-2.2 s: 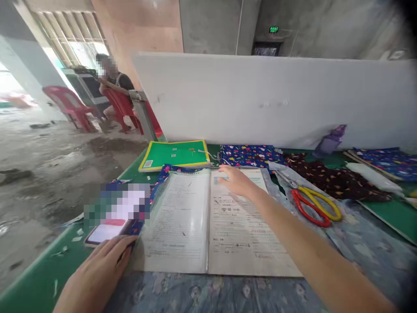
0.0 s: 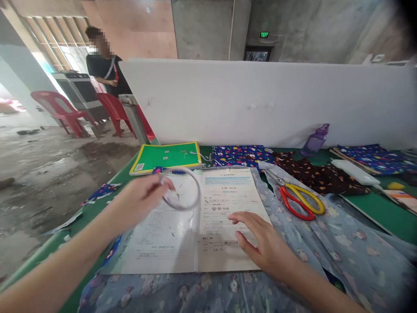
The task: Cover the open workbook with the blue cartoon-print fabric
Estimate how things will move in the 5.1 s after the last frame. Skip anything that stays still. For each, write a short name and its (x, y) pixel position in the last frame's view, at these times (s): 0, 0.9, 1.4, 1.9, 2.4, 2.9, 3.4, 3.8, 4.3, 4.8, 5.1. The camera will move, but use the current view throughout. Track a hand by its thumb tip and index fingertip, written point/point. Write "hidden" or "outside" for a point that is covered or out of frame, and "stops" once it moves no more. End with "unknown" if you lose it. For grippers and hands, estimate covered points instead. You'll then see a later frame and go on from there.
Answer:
white tape roll: (180, 189) (237, 201) (220, 208) (219, 216) (222, 221) (216, 231) (210, 229) (208, 227) stops
left hand: (168, 185)/(171, 190) (221, 221)/(227, 212) (225, 229)/(232, 233) (225, 231)/(218, 246) (227, 237)/(218, 251) (229, 248)/(226, 261) (225, 242)/(222, 254) (224, 235)/(222, 250) (224, 236)/(219, 250) stops
right hand: (241, 234)/(230, 220) (240, 221)/(238, 221) (250, 211)/(245, 214) (264, 206)/(256, 207) (256, 208)/(252, 200) (231, 244)/(227, 228) (231, 246)/(225, 236) (233, 246)/(223, 234) (232, 249)/(224, 230) (234, 242)/(225, 226) (232, 243)/(225, 224)

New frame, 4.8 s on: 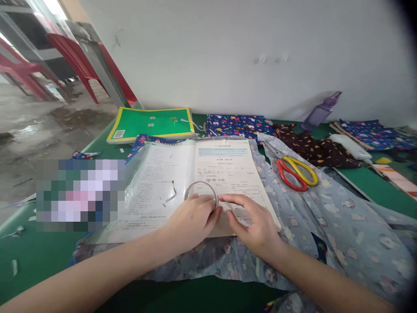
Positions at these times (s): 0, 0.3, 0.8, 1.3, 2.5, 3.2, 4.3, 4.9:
white tape roll: (201, 200) (201, 200) (202, 203) (202, 197) (204, 208) (201, 184) (181, 125) (178, 127)
blue cartoon-print fabric with pale reverse side: (210, 254) (210, 254) (210, 254) (210, 254) (210, 254) (210, 254) (210, 254) (248, 254)
left hand: (219, 207)/(212, 220) (219, 208)/(211, 220) (219, 215)/(213, 223) (219, 208)/(213, 214) (215, 220)/(211, 227) (205, 196)/(196, 210) (186, 128)/(185, 126) (242, 268)/(237, 250)
right hand: (231, 213)/(222, 197) (229, 214)/(222, 196) (227, 214)/(221, 204) (228, 210)/(223, 206) (228, 221)/(228, 226) (227, 259)/(231, 262) (227, 229)/(227, 232) (262, 160)/(261, 163)

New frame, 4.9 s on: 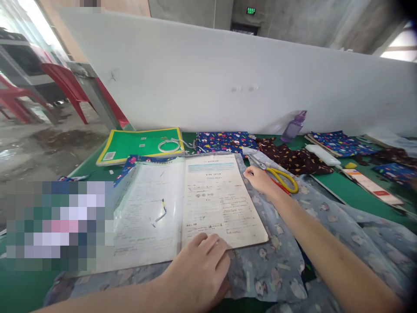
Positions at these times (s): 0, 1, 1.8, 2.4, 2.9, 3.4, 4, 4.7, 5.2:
open workbook: (182, 203) (185, 203) (213, 212) (225, 204) stops
blue cartoon-print fabric with pale reverse side: (238, 268) (207, 270) (241, 288) (253, 276) (241, 288) (241, 288) (244, 286) (230, 280) (234, 277)
left hand: (231, 281)/(226, 264) (189, 250)/(202, 232) (229, 268)/(235, 244) (242, 254)/(246, 234) (185, 257)/(193, 249) (137, 293)/(132, 265) outside/(120, 304) outside outside

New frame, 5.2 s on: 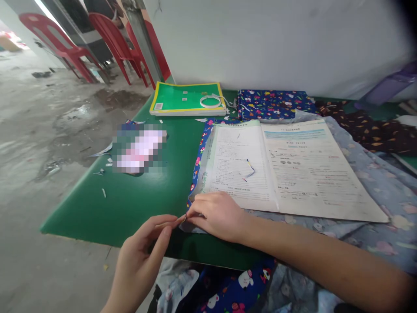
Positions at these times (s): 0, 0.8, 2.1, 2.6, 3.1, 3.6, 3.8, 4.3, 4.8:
left hand: (171, 229)/(173, 222) (183, 225)/(183, 214) (184, 224)/(183, 223) (184, 228)/(183, 228) (189, 218)/(190, 221) (190, 216)/(190, 219) (190, 215)/(190, 218) (191, 214)/(191, 216) (190, 218)/(190, 217)
right hand: (187, 220)/(189, 219) (189, 216)/(199, 213) (193, 207)/(185, 204) (194, 225)/(192, 224) (198, 218)/(193, 221) (200, 214)/(195, 218) (201, 213)/(195, 217) (200, 214)/(194, 217) (200, 217)/(195, 220)

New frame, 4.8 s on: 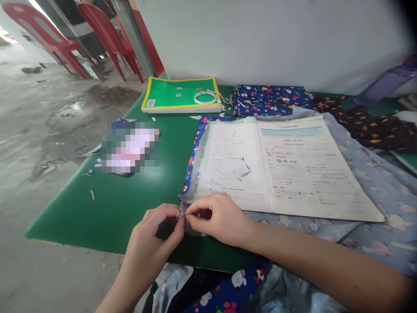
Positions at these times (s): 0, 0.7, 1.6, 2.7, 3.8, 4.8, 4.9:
left hand: (180, 221)/(181, 219) (181, 222)/(182, 219) (185, 217)/(185, 216) (182, 218)/(180, 215) (185, 213)/(185, 211) (192, 212)/(192, 213) (191, 212)/(191, 212)
right hand: (191, 220)/(186, 223) (191, 220)/(184, 223) (194, 219)/(192, 224) (191, 217)/(185, 219) (196, 214)/(189, 217) (199, 215)/(198, 218) (199, 215)/(197, 217)

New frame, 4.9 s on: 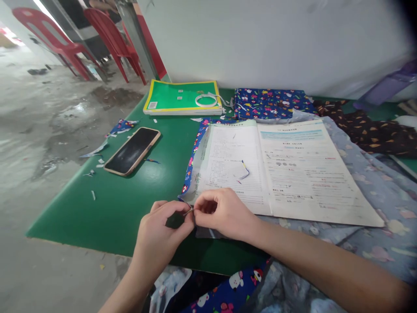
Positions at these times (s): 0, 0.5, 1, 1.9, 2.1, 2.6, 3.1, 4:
blue cartoon-print fabric with pale reverse side: (283, 222) (283, 221) (285, 222) (285, 221) (286, 222) (285, 223) (286, 222) (305, 227)
left hand: (190, 213)/(190, 214) (187, 212)/(187, 211) (187, 213)/(186, 211) (187, 214)/(187, 212) (186, 214)/(185, 212) (187, 213)/(187, 210) (187, 213)/(187, 210) (180, 222)/(179, 221)
right hand: (197, 217)/(196, 219) (196, 215)/(195, 217) (196, 213)/(195, 216) (195, 215)/(193, 217) (195, 213)/(191, 214) (195, 212)/(191, 215) (195, 217)/(192, 217) (205, 195)/(202, 197)

